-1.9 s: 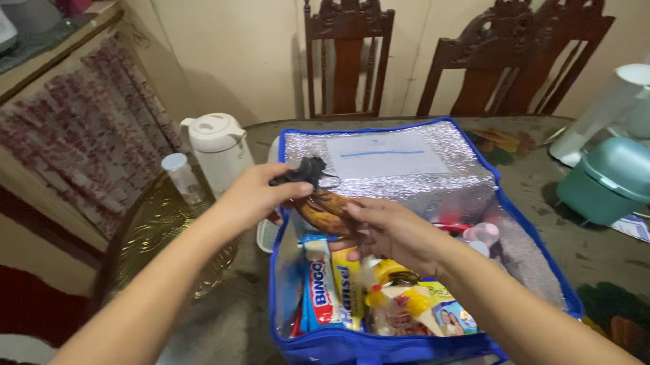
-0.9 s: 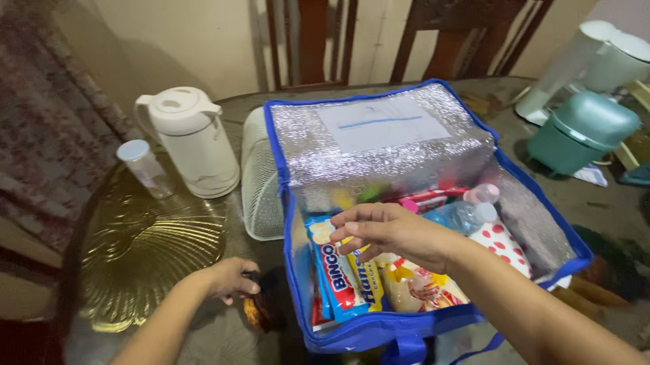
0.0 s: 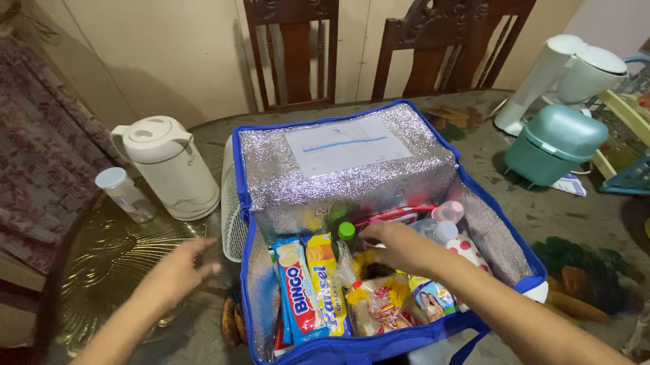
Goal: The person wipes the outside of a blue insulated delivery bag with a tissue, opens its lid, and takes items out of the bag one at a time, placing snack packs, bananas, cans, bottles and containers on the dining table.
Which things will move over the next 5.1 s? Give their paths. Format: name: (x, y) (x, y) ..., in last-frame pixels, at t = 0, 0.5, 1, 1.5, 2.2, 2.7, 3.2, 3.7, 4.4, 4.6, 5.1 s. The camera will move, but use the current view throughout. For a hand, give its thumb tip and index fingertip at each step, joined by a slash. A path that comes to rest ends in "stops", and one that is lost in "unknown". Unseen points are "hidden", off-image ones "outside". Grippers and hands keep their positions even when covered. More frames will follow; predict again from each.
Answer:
single yellow banana: (368, 261) (366, 261) (353, 213) (232, 247) (210, 322) (215, 319) stops
small bag of bread: (381, 306) (381, 306) (381, 306) (381, 306) (381, 306) (381, 306) (381, 306) (390, 313) (366, 245) (319, 235) (187, 251)
left hand: (218, 268)/(214, 239) (313, 239)/(317, 230) (353, 229)/(333, 195) (240, 244)/(233, 224) (220, 324)/(199, 311) (212, 310)/(191, 291) (373, 314)/(377, 268) (380, 344)/(373, 269) (358, 303)/(362, 192) (310, 284)/(315, 184) (174, 294)/(183, 214)
right hand: (374, 258)/(362, 235) (384, 269)/(372, 247) (366, 235)/(358, 223) (274, 259)/(270, 234) (306, 255)/(304, 244) (373, 259)/(355, 239) (422, 322)/(378, 266) (420, 337)/(371, 247) (395, 270)/(358, 176) (345, 266)/(315, 170) (255, 280)/(240, 201)

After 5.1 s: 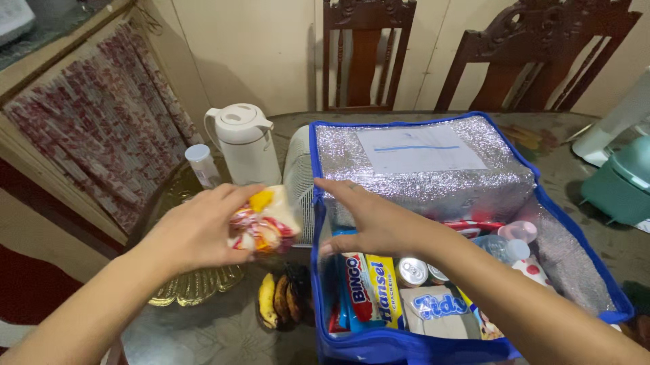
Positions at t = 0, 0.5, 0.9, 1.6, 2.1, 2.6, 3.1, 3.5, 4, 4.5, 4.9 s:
small bag of bread: (264, 220) (250, 241) (258, 242) stops
blue Bingo cookie pack: (357, 286) (357, 286) (357, 286) (357, 286) (357, 273) (360, 268) (368, 262) (380, 264) (307, 230) (209, 309) (238, 314)
yellow Hansel cracker pack: (383, 289) (383, 289) (383, 289) (383, 289) (380, 268) (380, 271) (404, 268) (386, 280) (384, 296) stops
left hand: (252, 255)/(267, 186) (240, 262)/(248, 212) (250, 266)/(255, 218) (362, 263)/(364, 252) (369, 277)/(371, 279) (373, 284)/(357, 275) (365, 268)/(375, 259) (372, 265)/(381, 258) (299, 227)/(315, 218) (218, 312)/(226, 303) (248, 321)/(238, 304)
right hand: (326, 255)/(318, 182) (356, 250)/(354, 210) (375, 246)/(381, 211) (381, 283)/(395, 263) (378, 285)/(391, 280) (379, 280)/(385, 274) (401, 265)/(401, 259) (385, 286)/(383, 281) (322, 233)/(319, 209) (260, 258)/(262, 241) (318, 240)/(313, 230)

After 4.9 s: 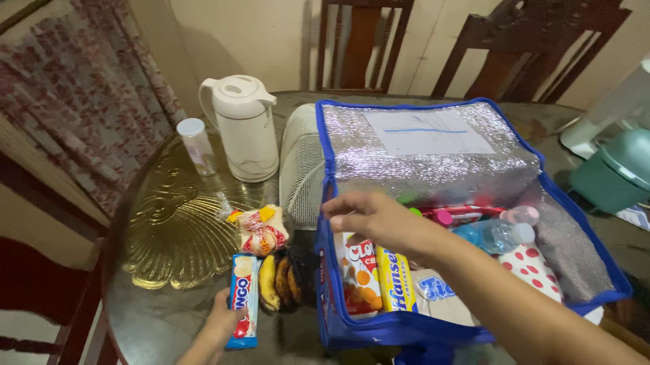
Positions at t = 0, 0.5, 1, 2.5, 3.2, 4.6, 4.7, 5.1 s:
blue Bingo cookie pack: (243, 301) (244, 267) (244, 267) (244, 267) (244, 267) (244, 267) (244, 267) hidden
yellow Hansel cracker pack: (395, 279) (395, 279) (396, 273) (246, 299) (244, 310) stops
Clover Chips bag: (361, 273) (361, 273) (361, 273) (361, 273) (361, 273) (415, 238) (419, 226) (363, 193)
left hand: (246, 308)/(235, 291) (244, 267)/(221, 235) (327, 230)/(329, 200) (244, 283)/(241, 266) (243, 298)/(230, 277) (371, 227)/(366, 196) (374, 221)/(360, 188) (343, 189)/(335, 178)
right hand: (337, 224)/(328, 215) (387, 260)/(403, 237) (393, 262)/(401, 256) (324, 212)/(326, 212) (361, 220)/(362, 220) (419, 228)/(418, 218) (426, 212)/(424, 203) (384, 178)/(384, 174)

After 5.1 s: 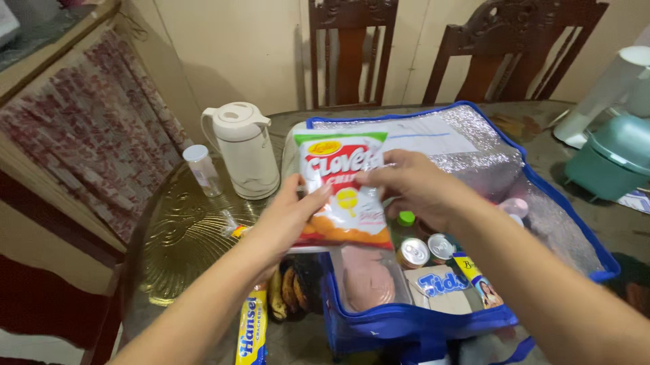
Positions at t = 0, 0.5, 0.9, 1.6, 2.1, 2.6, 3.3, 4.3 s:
Clover Chips bag: (342, 192) (241, 242) (201, 304) (214, 309) stops
green-capped drink bottle: (406, 223) (406, 223) (406, 223) (406, 223) (406, 223) (406, 223) hidden (216, 224)
pink-capped drink bottle: (435, 216) (435, 216) (435, 216) (435, 216) (435, 216) (435, 216) hidden (422, 222)
left hand: (326, 191)/(321, 183) (221, 246)/(225, 235) (188, 305)/(189, 299) (207, 285)/(184, 256) (381, 219)/(389, 202) (409, 222)/(412, 202) (413, 207)/(414, 202) (216, 218)/(210, 200)
right hand: (361, 177)/(364, 174) (282, 223)/(292, 205) (301, 224)/(298, 218) (388, 214)/(385, 215) (433, 212)/(430, 211) (444, 208)/(442, 195) (433, 219)/(435, 208) (432, 225)/(433, 206)

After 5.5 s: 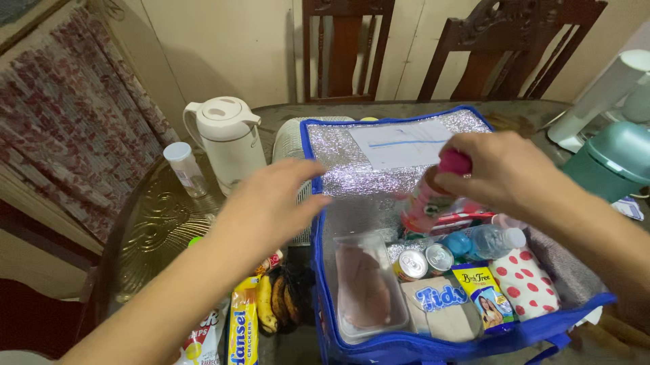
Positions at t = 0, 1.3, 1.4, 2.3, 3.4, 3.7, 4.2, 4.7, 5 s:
pink-capped drink bottle: (435, 193) (156, 258) (162, 258) (178, 267) stops
yellow drink can: (410, 266) (410, 266) (410, 266) (410, 266) (426, 243) (431, 235) (394, 207) (211, 198) (166, 197)
left hand: (324, 200)/(319, 170) (171, 270)/(155, 244) (176, 269)/(159, 244) (174, 249)/(157, 198) (414, 269)/(408, 245) (425, 252)/(417, 224) (398, 213)/(379, 180) (220, 207)/(205, 179) (182, 204)/(167, 181)
right hand: (434, 181)/(452, 166) (179, 247)/(177, 216) (199, 237)/(200, 209) (419, 192)/(416, 174) (441, 254)/(429, 228) (442, 264)/(423, 220) (394, 230)/(386, 193) (226, 224)/(221, 176) (201, 225)/(191, 175)

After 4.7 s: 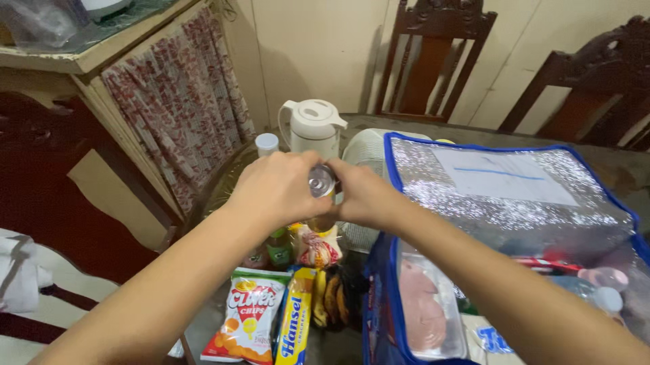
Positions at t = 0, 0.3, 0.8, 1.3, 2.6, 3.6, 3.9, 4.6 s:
yellow drink can: (321, 191) (277, 183) (276, 202) (285, 213) (277, 211) stops
green drink can: (512, 294) (512, 294) (512, 294) (512, 294) (490, 295) (469, 201) (337, 169) (244, 193)
left hand: (323, 201)/(313, 173) (281, 190)/(272, 167) (274, 210)/(271, 184) (283, 221)/(281, 196) (468, 258)/(469, 252) (462, 222)/(457, 155) (341, 186)/(337, 124) (250, 205)/(236, 174)
right hand: (320, 217)/(322, 173) (290, 213)/(289, 166) (327, 208)/(327, 178) (343, 210)/(345, 178) (498, 306)/(490, 273) (456, 207)/(469, 151) (330, 176)/(327, 135) (323, 190)/(327, 163)

